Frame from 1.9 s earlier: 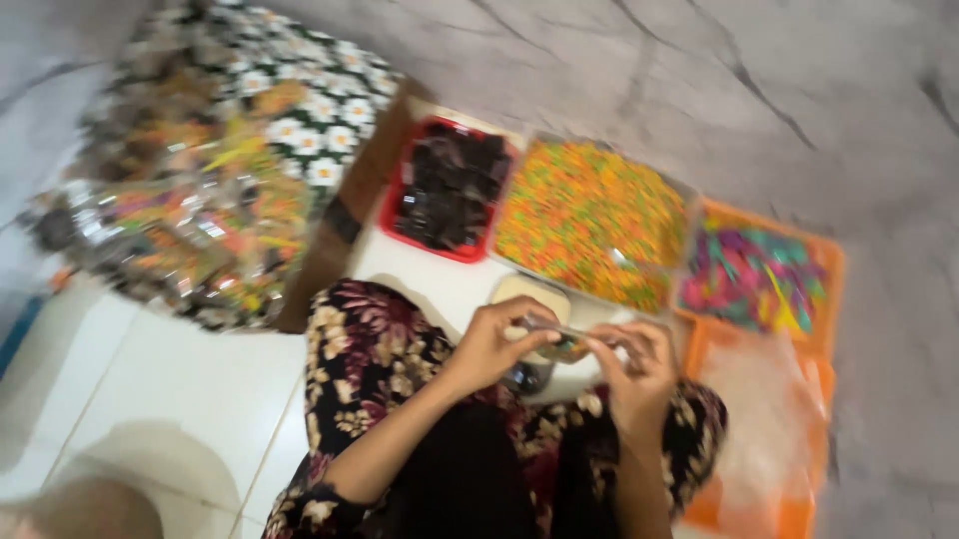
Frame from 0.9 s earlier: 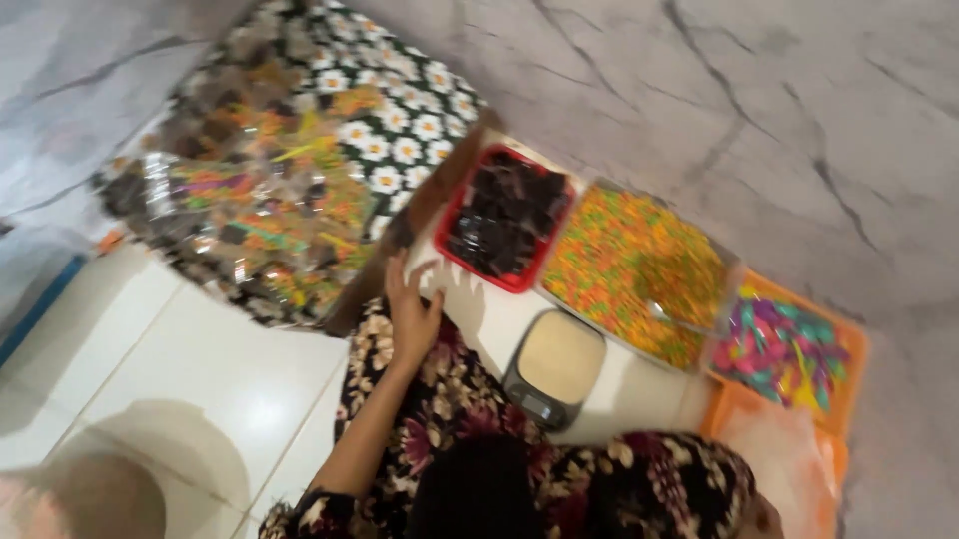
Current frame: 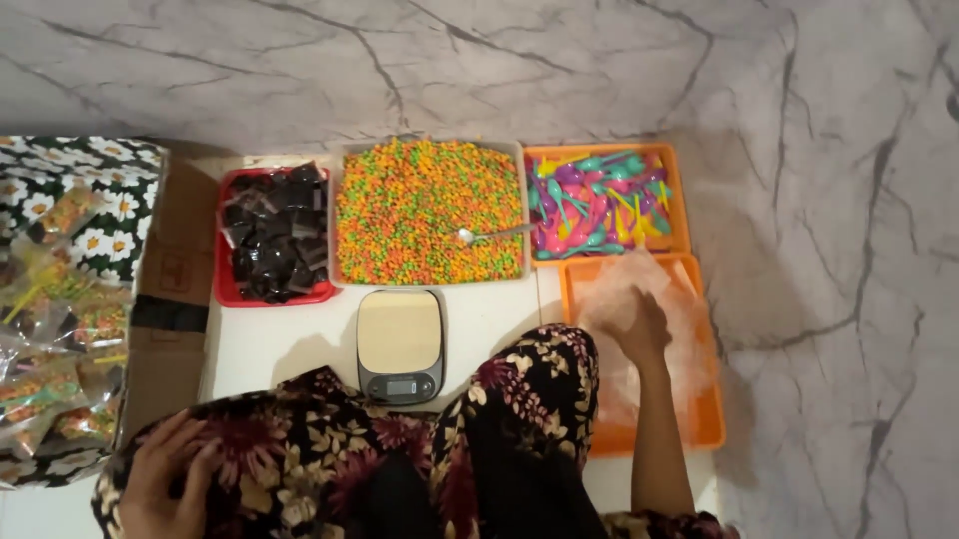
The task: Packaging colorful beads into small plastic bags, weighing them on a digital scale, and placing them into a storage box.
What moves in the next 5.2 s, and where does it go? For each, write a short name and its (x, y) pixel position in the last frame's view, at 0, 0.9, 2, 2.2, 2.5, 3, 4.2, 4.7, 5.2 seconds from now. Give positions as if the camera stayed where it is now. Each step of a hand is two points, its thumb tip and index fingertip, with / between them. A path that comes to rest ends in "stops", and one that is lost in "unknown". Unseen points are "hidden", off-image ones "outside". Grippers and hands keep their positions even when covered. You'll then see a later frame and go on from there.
small clear plastic bag: hidden (798, 441) (686, 341) (568, 402) (435, 435) (361, 464) (384, 437) (367, 469) (426, 368)
left hand: (213, 456)/(207, 437) (285, 374)/(297, 348) (316, 451)/(325, 415) (374, 461)/(385, 432) (401, 474)/(405, 437) (375, 441)/(338, 384) (359, 468)/(386, 407) (378, 529)/(416, 418) (455, 398)/(443, 347)
right hand: (602, 326)/(633, 288) (827, 493)/(855, 517) (723, 326)/(732, 350) (624, 350)/(625, 363) (465, 378)/(467, 380) (385, 452)/(386, 431) (396, 457)/(408, 456) (383, 483)/(399, 477) (482, 341)/(473, 322)

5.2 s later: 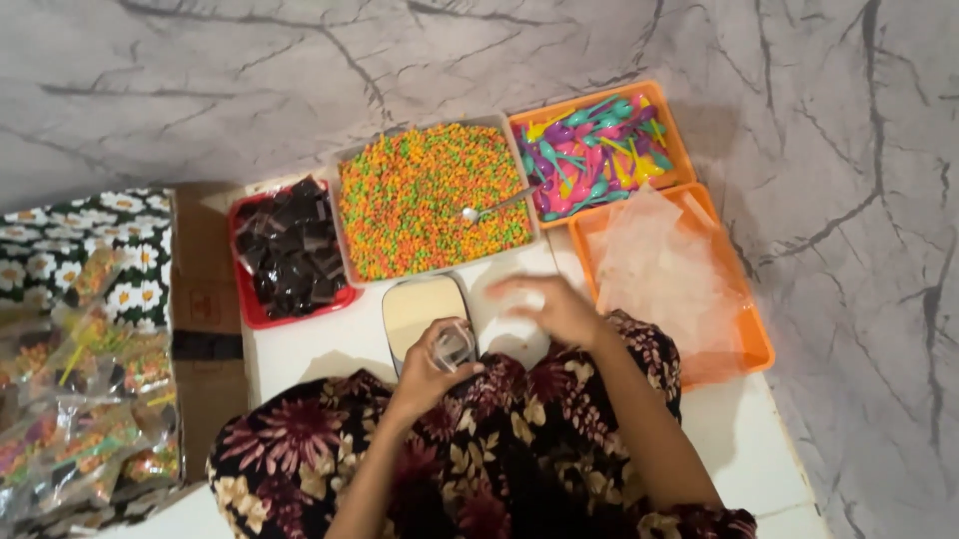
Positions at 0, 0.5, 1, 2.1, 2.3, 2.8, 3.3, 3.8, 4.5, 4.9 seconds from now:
small clear plastic bag: (453, 347) (469, 322) (504, 279) (457, 343) (429, 359) (403, 385) (394, 370) (379, 353) (383, 300) (390, 251)
small pink plastic spoon: hidden hidden hidden (568, 209) (527, 264) (389, 393) hidden hidden hidden hidden
metal spoon: (496, 207) (496, 207) (496, 207) (496, 207) (496, 207) (496, 207) (496, 207) (486, 207) (450, 228) (454, 206)
left hand: (485, 371)/(466, 324) (496, 342)/(476, 297) (543, 304)/(518, 248) (493, 364)/(464, 305) (467, 380)/(436, 325) (442, 413)/(411, 350) (409, 383)/(389, 339) (409, 368)/(384, 329) (411, 321)/(380, 275) (413, 271)/(377, 230)
right hand: (503, 313)/(491, 295) (575, 203)/(571, 192) (554, 195)/(549, 190) (563, 198)/(586, 177) (539, 238)/(568, 200) (399, 376)/(396, 370) (415, 347)/(403, 348) (516, 203)/(521, 179) (472, 209)/(465, 208) (505, 181)/(499, 174)

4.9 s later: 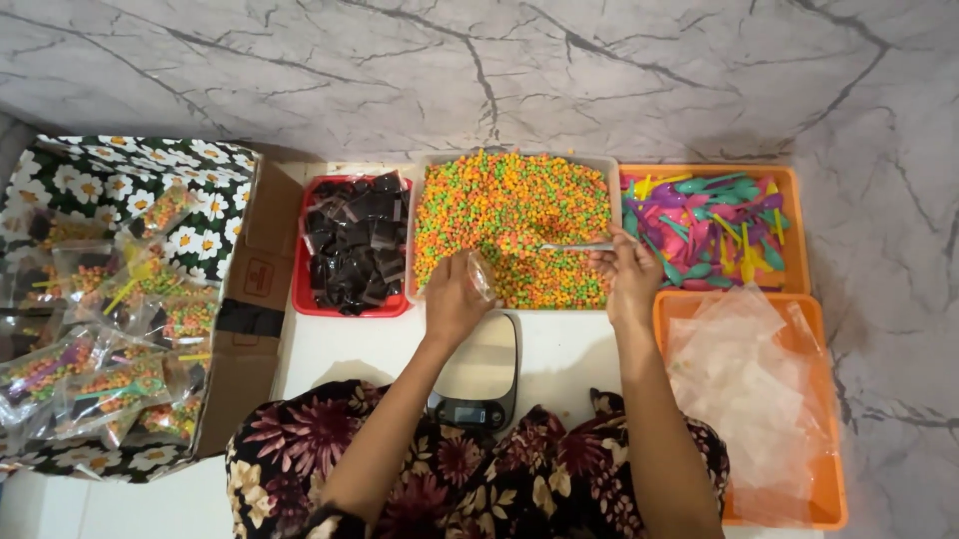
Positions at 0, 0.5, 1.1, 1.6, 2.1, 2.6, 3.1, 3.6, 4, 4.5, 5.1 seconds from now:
small clear plastic bag: (479, 277) (501, 270) (476, 284) (511, 263) (481, 266) (487, 253) (470, 263) (399, 366) (401, 322) (465, 267) (494, 223)
metal spoon: (557, 247) (539, 260) (567, 272) (540, 259) (565, 264) (547, 244) (579, 263) (573, 278) (568, 272) (561, 237) (599, 232)
left hand: (497, 304)/(472, 252) (518, 297)/(497, 245) (498, 307)/(473, 258) (529, 288)/(505, 235) (504, 284)/(479, 233) (513, 281)/(486, 228) (517, 277)/(478, 230) (386, 320)/(444, 267) (466, 328)/(428, 274) (507, 290)/(467, 235) (530, 238)/(496, 200)
right hand: (621, 238)/(615, 226) (563, 271)/(563, 242) (610, 254)/(606, 248) (568, 259)/(568, 235) (601, 257)/(598, 247) (602, 235)/(600, 216) (611, 280)/(614, 257) (610, 291)/(621, 275) (590, 271)/(596, 259) (618, 235)/(616, 219) (660, 248)/(667, 231)

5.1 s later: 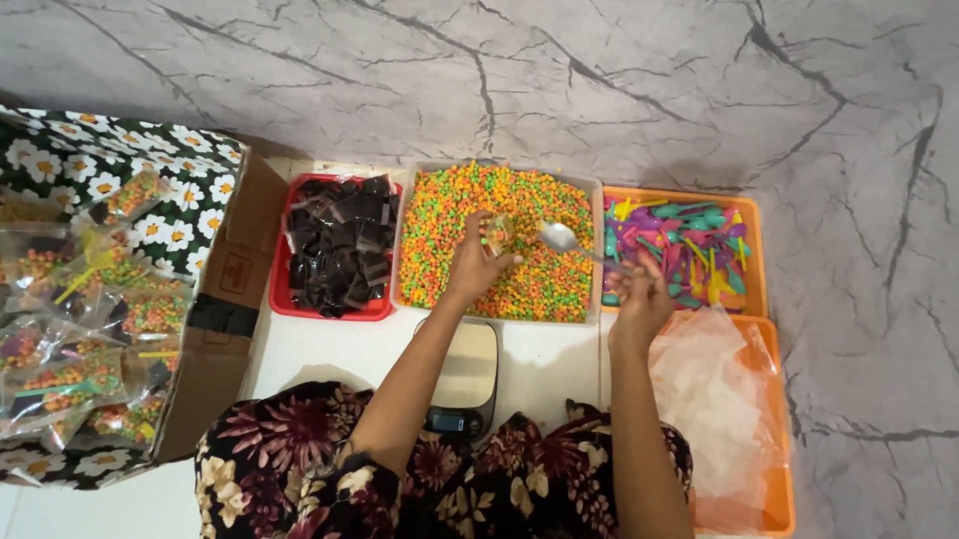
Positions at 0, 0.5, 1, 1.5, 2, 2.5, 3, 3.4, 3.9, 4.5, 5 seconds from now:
small clear plastic bag: (496, 234) (521, 254) (541, 245) (551, 253) (554, 271) (509, 280) (502, 324) (465, 355) (466, 361) (466, 361) (468, 345)
small pink plastic spoon: hidden hidden (540, 250) (550, 259) (558, 275) (531, 299) (501, 326) (464, 355) (461, 360) (461, 360) (463, 349)
metal spoon: (583, 252) (556, 275) (571, 289) (586, 303) (580, 291) (574, 280) (568, 269) stops
left hand: (522, 252)/(490, 213) (525, 263)/(514, 236) (512, 266)/(518, 235) (520, 261)/(519, 241) (512, 270)/(518, 266) (486, 284)/(491, 276) (360, 350)/(350, 323) (370, 401)/(366, 375) (379, 400)/(364, 404) (365, 393)/(359, 412) (374, 387)/(365, 371)
right hand: (639, 270)/(646, 254) (552, 266)/(562, 232) (549, 259)/(543, 250) (593, 317)/(592, 308) (582, 296)/(591, 278) (537, 283)/(544, 250) (541, 329)/(551, 309) (508, 361)/(520, 335) (544, 361)/(552, 346) (524, 360)/(532, 348) (501, 350)/(504, 342)

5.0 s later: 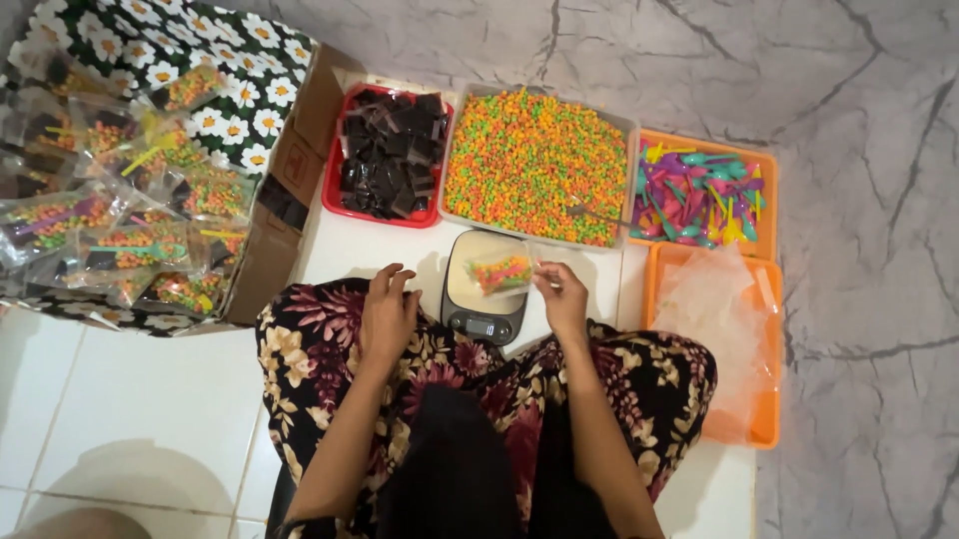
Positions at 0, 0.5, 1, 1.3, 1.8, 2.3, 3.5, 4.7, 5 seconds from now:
small clear plastic bag: (503, 271) (499, 228) (467, 198) (455, 193) (451, 204) (479, 239) (498, 298) (524, 320) (523, 324)
small pink plastic spoon: (501, 273) (496, 235) (462, 201) (449, 195) hidden hidden hidden hidden hidden
small dark brown sachet: hidden hidden hidden (411, 179) (415, 177) (476, 225) (499, 298) (522, 313) (524, 320)
left hand: (420, 294)/(412, 278) (403, 241)/(403, 232) (423, 201)/(425, 188) (433, 185)/(433, 180) (421, 175)/(419, 174) (465, 220)/(463, 215) (495, 295)/(487, 287) (525, 317)/(529, 288) (522, 315)/(534, 296)
right hand: (535, 278)/(538, 271) (535, 237)/(539, 229) (498, 203)/(498, 195) (487, 198)/(487, 189) (472, 207)/(470, 196) (491, 239)/(493, 239) (514, 296)/(509, 301) (527, 323)/(524, 300) (523, 335)/(522, 314)

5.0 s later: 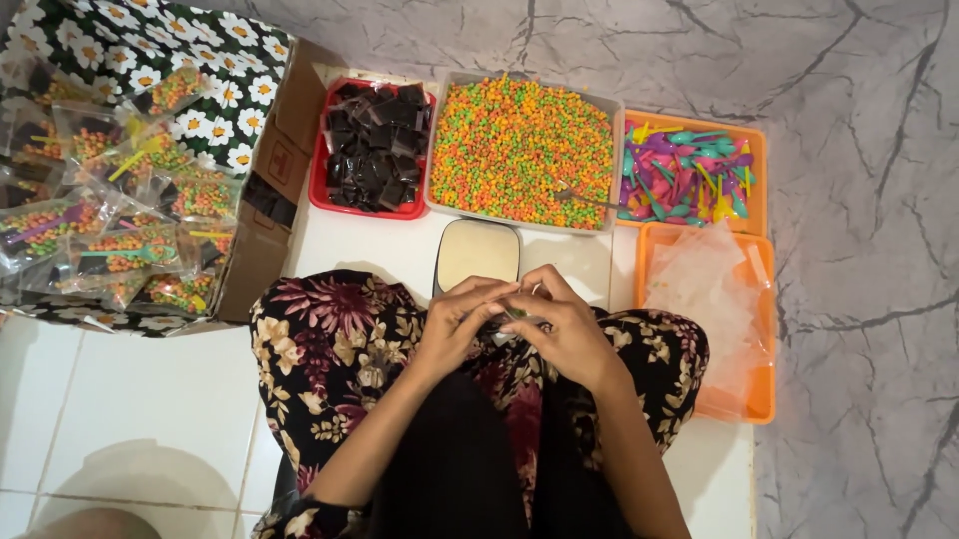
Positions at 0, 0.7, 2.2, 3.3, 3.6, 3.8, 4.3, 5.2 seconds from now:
small clear plastic bag: (506, 316) (505, 324) (150, 253) hidden hidden hidden hidden hidden
small pink plastic spoon: hidden (499, 333) (163, 255) hidden hidden hidden hidden hidden
small dark brown sachet: (506, 311) (485, 311) (126, 270) hidden hidden hidden hidden hidden
small clear plastic bag: hidden hidden hidden hidden hidden hidden (694, 304) (660, 331)
left hand: (504, 307)/(516, 287) (512, 311)/(507, 297) (96, 274)/(92, 263) (385, 266)/(380, 269) (394, 282)/(387, 284) (396, 275)/(394, 274) (428, 277)/(425, 273) (577, 318)/(582, 297)
right hand: (505, 327)/(503, 305) (520, 308)/(532, 294) (546, 271)/(548, 262) (626, 269)/(632, 260) (745, 312)/(755, 304) (754, 352)/(761, 343) (710, 296)/(732, 284) (730, 300)/(736, 299)

